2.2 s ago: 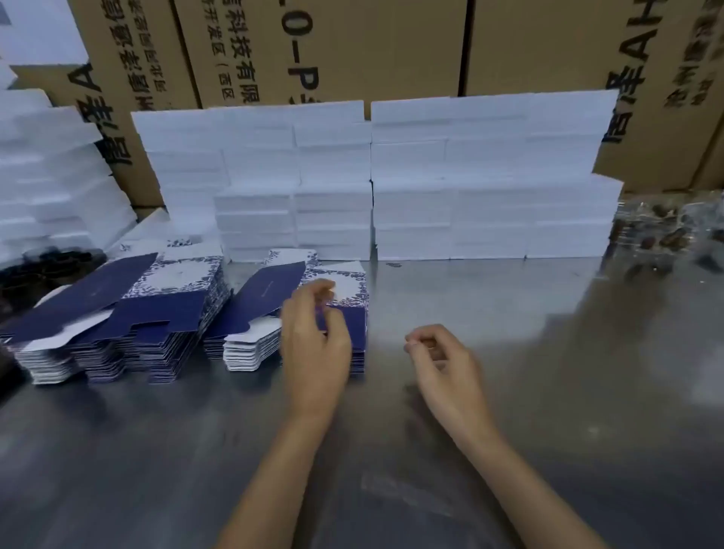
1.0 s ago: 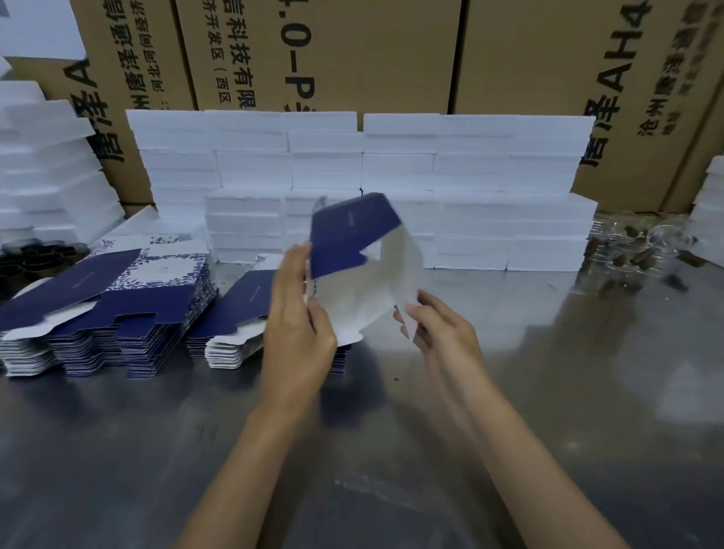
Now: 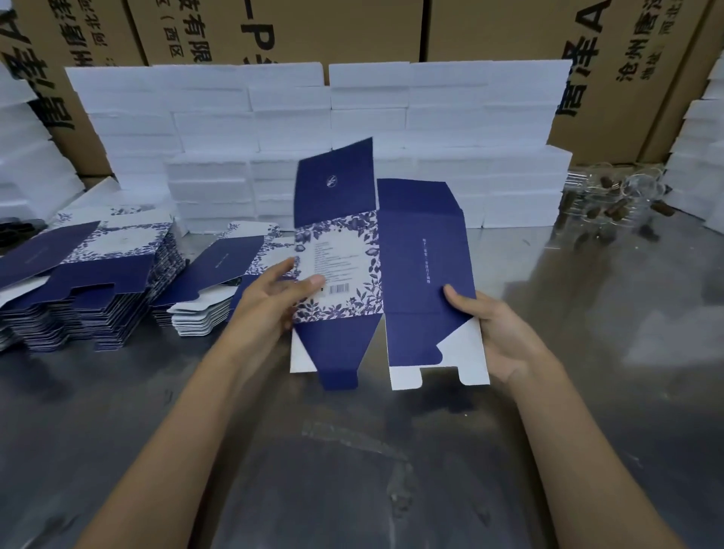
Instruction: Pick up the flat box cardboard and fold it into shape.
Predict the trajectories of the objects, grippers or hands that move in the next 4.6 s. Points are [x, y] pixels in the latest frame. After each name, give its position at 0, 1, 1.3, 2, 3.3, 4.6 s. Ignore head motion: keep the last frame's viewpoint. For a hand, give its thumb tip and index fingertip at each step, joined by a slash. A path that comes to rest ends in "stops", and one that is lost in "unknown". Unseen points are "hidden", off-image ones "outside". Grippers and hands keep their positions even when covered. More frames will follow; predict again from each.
navy floral cardboard box: [381, 274] [387, 276] [398, 268] [403, 270] [375, 283] [393, 288]
left hand: [322, 281]/[311, 261] [323, 264]/[317, 256] [338, 272]/[332, 257] [392, 277]/[396, 248] [360, 283]/[351, 253] [393, 318]/[373, 255]
right hand: [440, 292]/[420, 285] [455, 264]/[441, 255] [466, 294]/[453, 292] [439, 287]/[418, 264] [403, 308]/[435, 329] [409, 277]/[417, 254]

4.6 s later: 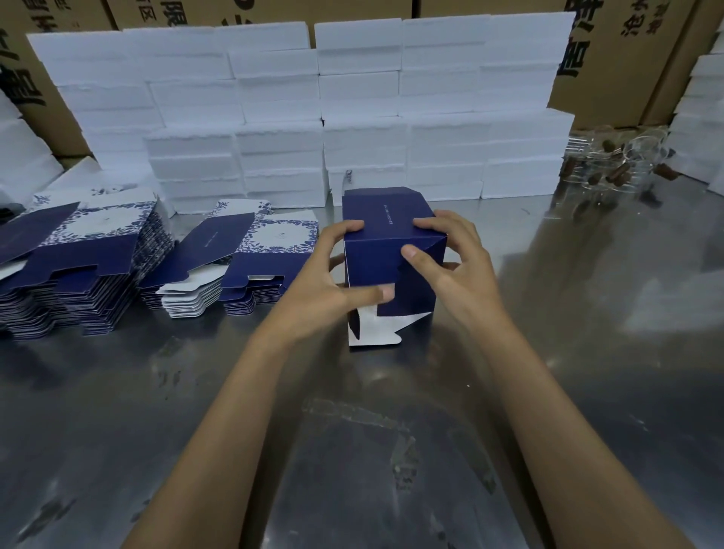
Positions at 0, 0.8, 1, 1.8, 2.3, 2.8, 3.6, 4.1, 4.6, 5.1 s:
navy floral cardboard box: [390, 258] [392, 263] [391, 262] [388, 237] [399, 242] [382, 247] [388, 259] [387, 258] [390, 254] [373, 250]
left hand: [391, 290]/[368, 225] [375, 252]/[378, 233] [371, 253]/[374, 235] [360, 277]/[358, 288] [334, 265]/[337, 274] [372, 254]/[361, 225] [377, 255]/[380, 240] [365, 251]/[376, 231] [428, 339]/[407, 271] [379, 291]/[371, 262]
right hand: [406, 248]/[415, 223] [406, 249]/[406, 234] [411, 250]/[408, 229] [405, 252]/[421, 212] [405, 255]/[412, 216] [392, 299]/[397, 221] [401, 255]/[398, 234] [416, 258]/[418, 217] [426, 263]/[427, 212] [427, 286]/[412, 226]

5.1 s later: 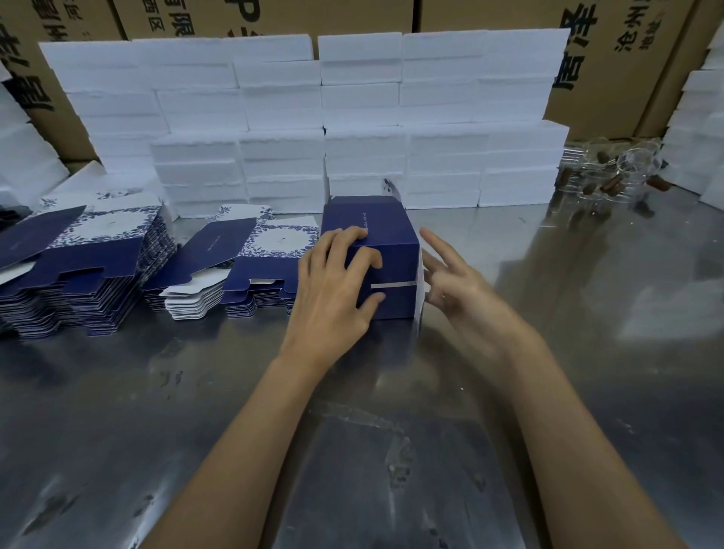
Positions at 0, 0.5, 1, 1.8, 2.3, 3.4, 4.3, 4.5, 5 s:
navy floral cardboard box: [371, 256] [376, 253] [391, 257] [398, 257] [396, 232] [405, 276] [401, 289] stops
left hand: [377, 296]/[370, 268] [373, 288]/[332, 221] [370, 293]/[351, 223] [389, 294]/[358, 222] [390, 256]/[321, 217] [371, 264]/[357, 200] [358, 251]/[374, 233] [353, 249]/[374, 237] [357, 233]/[360, 226]
right hand: [423, 292]/[410, 233] [381, 285]/[409, 252] [395, 271]/[421, 258] [403, 268]/[427, 270] [440, 240]/[429, 244] [453, 232]/[423, 245] [411, 239]/[425, 211] [419, 260]/[421, 227] [424, 263]/[423, 222]

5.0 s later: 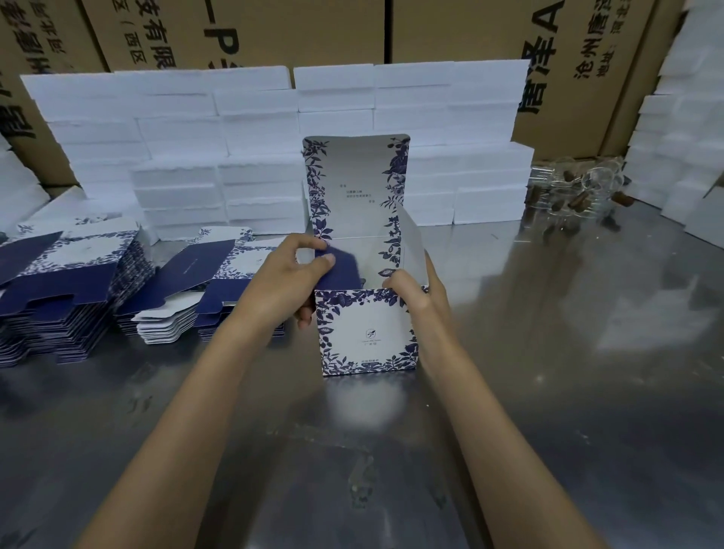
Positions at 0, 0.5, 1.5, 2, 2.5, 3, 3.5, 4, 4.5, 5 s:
navy floral cardboard box: [366, 306] [369, 303] [369, 306] [367, 306] [370, 306] [376, 311] [365, 316] [381, 319] stops
left hand: [324, 255]/[327, 248] [322, 249]/[338, 255] [335, 273]/[342, 243] [329, 279]/[341, 248] [332, 281]/[344, 252] [342, 274]/[351, 251] [300, 251]/[307, 262] [353, 249]/[361, 262] [353, 249]/[360, 258] [344, 238]/[354, 254]
right hand: [388, 283]/[388, 243] [381, 256]/[386, 238] [397, 267]/[401, 283] [391, 251]/[390, 269] [391, 238]/[409, 259] [426, 177]/[404, 187] [373, 254]/[402, 250] [368, 243]/[379, 247] [375, 244]/[382, 256] [404, 230]/[409, 251]

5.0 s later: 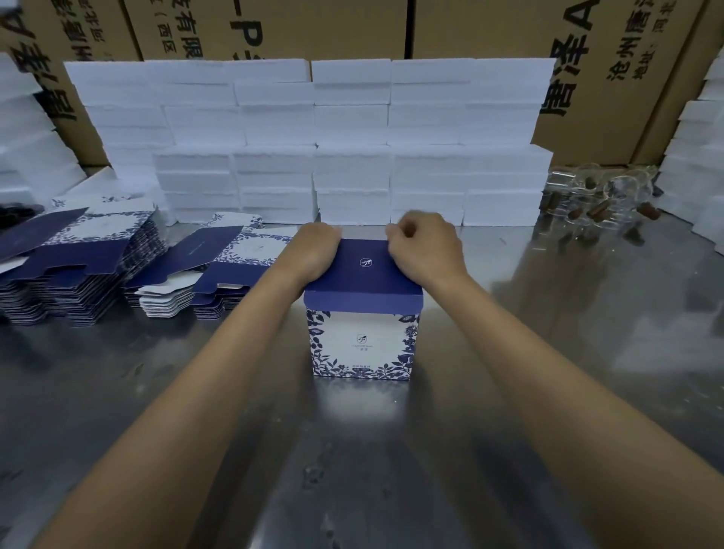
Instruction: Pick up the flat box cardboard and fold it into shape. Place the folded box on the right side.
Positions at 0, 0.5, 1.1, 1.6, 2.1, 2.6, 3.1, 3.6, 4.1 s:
navy floral cardboard box: [363, 310] [358, 300] [338, 297] [342, 298] [386, 291] [526, 239] [550, 212] [551, 209] [539, 210]
left hand: [334, 231]/[342, 248] [328, 207]/[337, 208] [348, 280]/[346, 268] [327, 287]/[333, 260] [385, 281]/[389, 256] [518, 240]/[521, 209] [544, 209]/[532, 221] [522, 212]/[516, 222] [424, 244]/[425, 233]
right hand: [393, 227]/[395, 248] [359, 281]/[358, 257] [359, 284]/[358, 266] [382, 288]/[381, 257] [408, 291]/[400, 268] [523, 245]/[534, 229] [541, 209]/[560, 188] [537, 218]/[565, 178] [441, 252]/[449, 234]

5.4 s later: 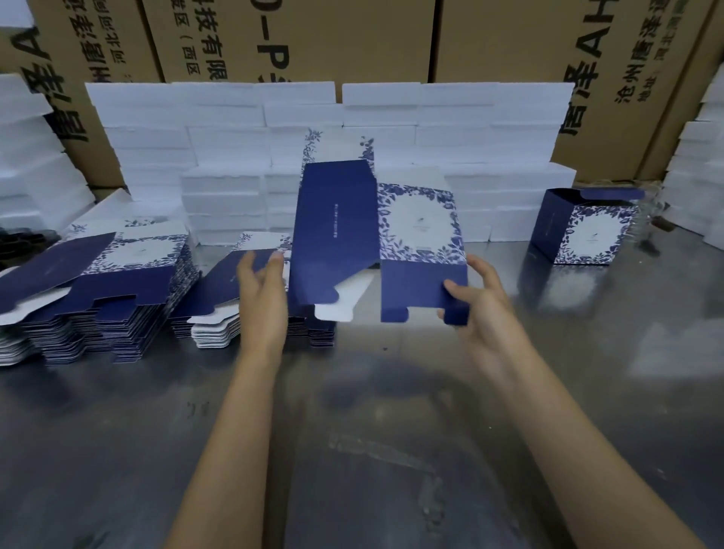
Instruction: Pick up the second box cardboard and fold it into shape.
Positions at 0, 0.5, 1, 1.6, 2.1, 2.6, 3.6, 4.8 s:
navy floral cardboard box: [379, 235] [387, 256] [428, 296] [395, 290] [399, 318] [406, 295] [393, 301] [399, 303]
left hand: [276, 256]/[270, 251] [340, 246]/[377, 259] [422, 306]/[359, 231] [359, 292]/[351, 280] [344, 267]/[357, 277] [381, 290]/[336, 245] [411, 313]/[391, 276] [421, 308]/[394, 273]
right hand: [442, 283]/[457, 254] [454, 323]/[438, 290] [496, 286]/[470, 288] [470, 315]/[451, 306] [483, 300]/[462, 295] [501, 307]/[484, 299] [427, 327]/[438, 304] [460, 285]/[469, 263]

